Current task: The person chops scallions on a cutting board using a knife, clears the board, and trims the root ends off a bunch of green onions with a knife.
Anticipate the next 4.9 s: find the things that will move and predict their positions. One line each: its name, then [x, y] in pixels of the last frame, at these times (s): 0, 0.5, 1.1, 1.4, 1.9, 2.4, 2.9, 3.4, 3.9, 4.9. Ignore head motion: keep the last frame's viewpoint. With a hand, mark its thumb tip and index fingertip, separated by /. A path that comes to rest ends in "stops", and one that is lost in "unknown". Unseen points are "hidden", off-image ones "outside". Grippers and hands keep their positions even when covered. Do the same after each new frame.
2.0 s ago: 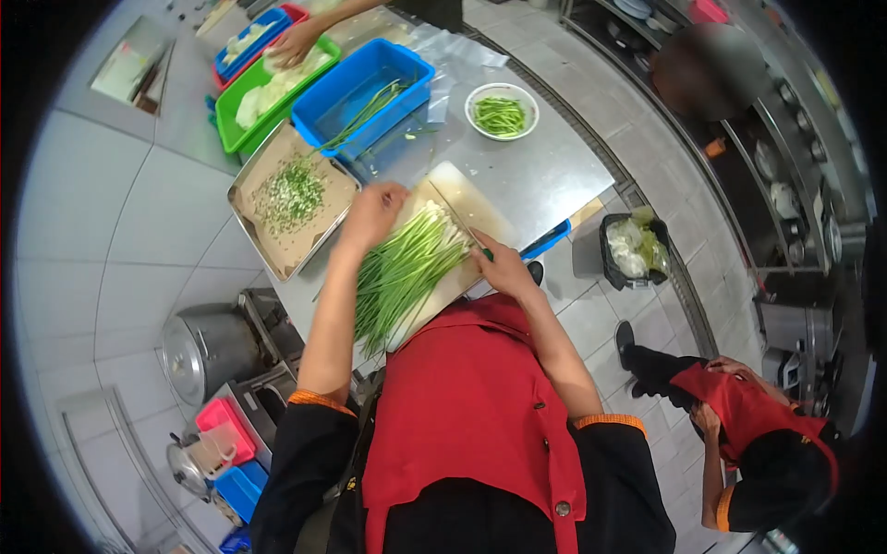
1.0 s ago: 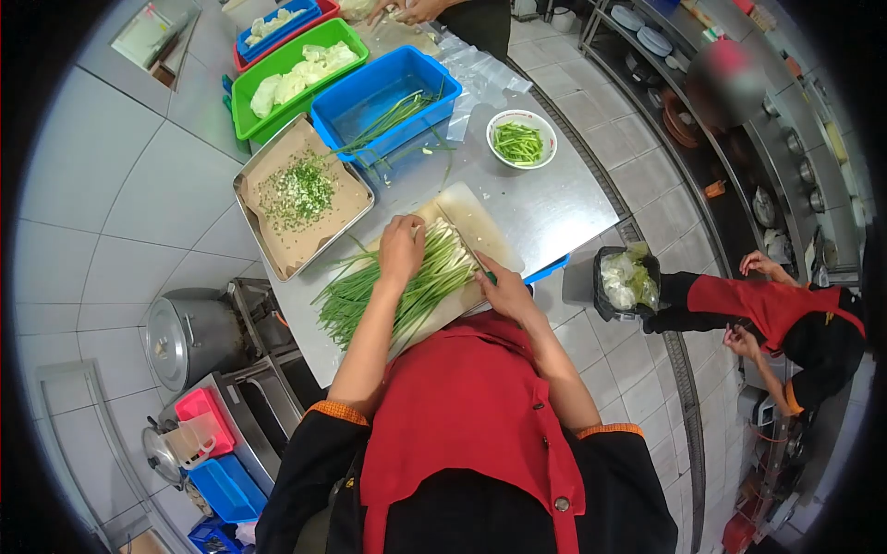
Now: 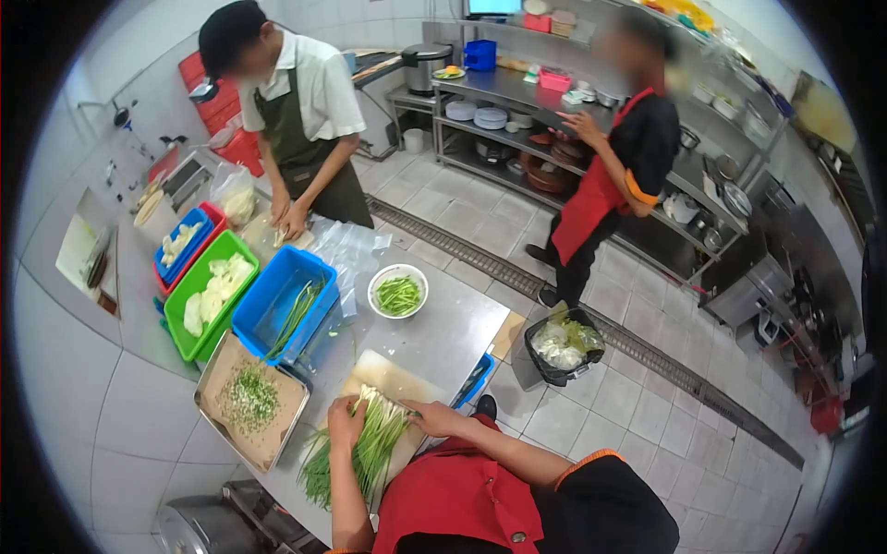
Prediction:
green-handled knife: [398, 406] [389, 393] [399, 405] [394, 404] [416, 392] [409, 377] [400, 387] [395, 391] [399, 389] [438, 374]
left hand: [365, 403]/[357, 397] [401, 427]/[359, 399] [365, 404]/[361, 401] [365, 402]/[360, 398] [384, 445]/[342, 414] [382, 450]/[339, 419] [353, 401]/[353, 401] [370, 391]/[366, 387] [372, 385]/[368, 387] [400, 385]/[399, 384]
right hand: [408, 416]/[398, 396] [409, 414]/[397, 392] [414, 418]/[406, 396] [412, 420]/[403, 399] [433, 408]/[424, 390] [424, 389]/[419, 368] [414, 400]/[412, 387] [411, 406]/[408, 391] [418, 403]/[413, 392] [455, 398]/[451, 386]

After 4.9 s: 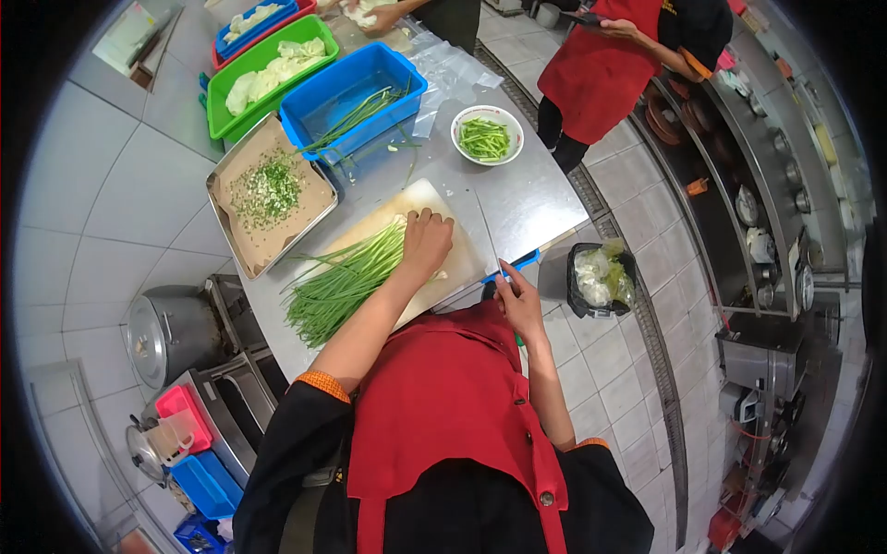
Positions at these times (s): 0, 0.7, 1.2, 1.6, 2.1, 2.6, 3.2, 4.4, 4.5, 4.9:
green-handled knife: [491, 242] [438, 250] [438, 264] [439, 264] [438, 256] [439, 256] [464, 237] stops
bunch of green onions: [363, 273] [354, 284] [354, 289] [355, 290] [355, 287] [352, 283] [373, 267] stops
left hand: [443, 234]/[442, 232] [429, 276]/[395, 225] [420, 277]/[418, 257] [424, 277]/[417, 275] [427, 269]/[420, 267] [427, 281]/[388, 216] [446, 262]/[427, 211] [410, 254]/[392, 219] [441, 255]/[419, 206] [454, 262]/[430, 207]
right hand: [497, 277]/[497, 262] [444, 273]/[446, 247] [444, 289]/[446, 264] [445, 287]/[447, 262] [447, 284]/[449, 259] [447, 282]/[450, 260] [468, 264]/[473, 240] [471, 271]/[477, 249] stops

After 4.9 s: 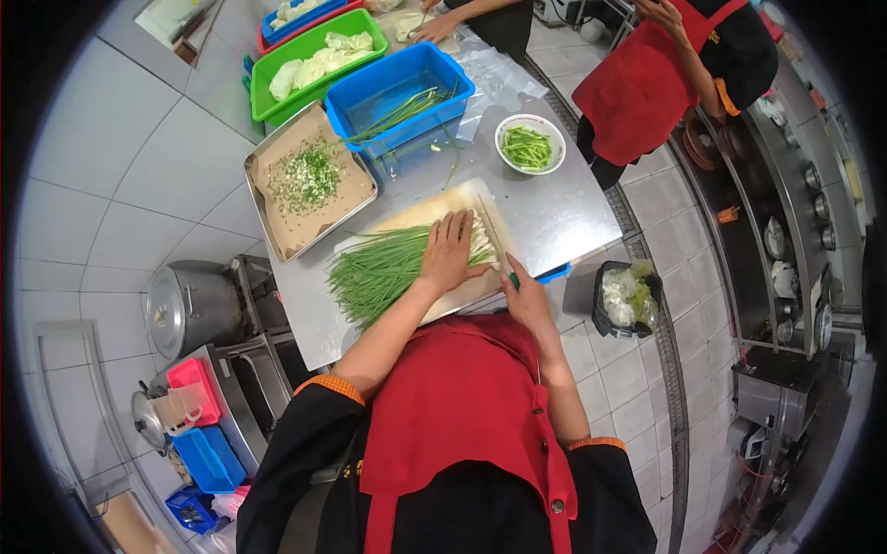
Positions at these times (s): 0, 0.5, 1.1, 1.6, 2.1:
right hand: [501, 279]/[505, 254] [502, 276]/[505, 250] [505, 273]/[509, 252] [503, 282]/[514, 289] [507, 283]/[516, 291]

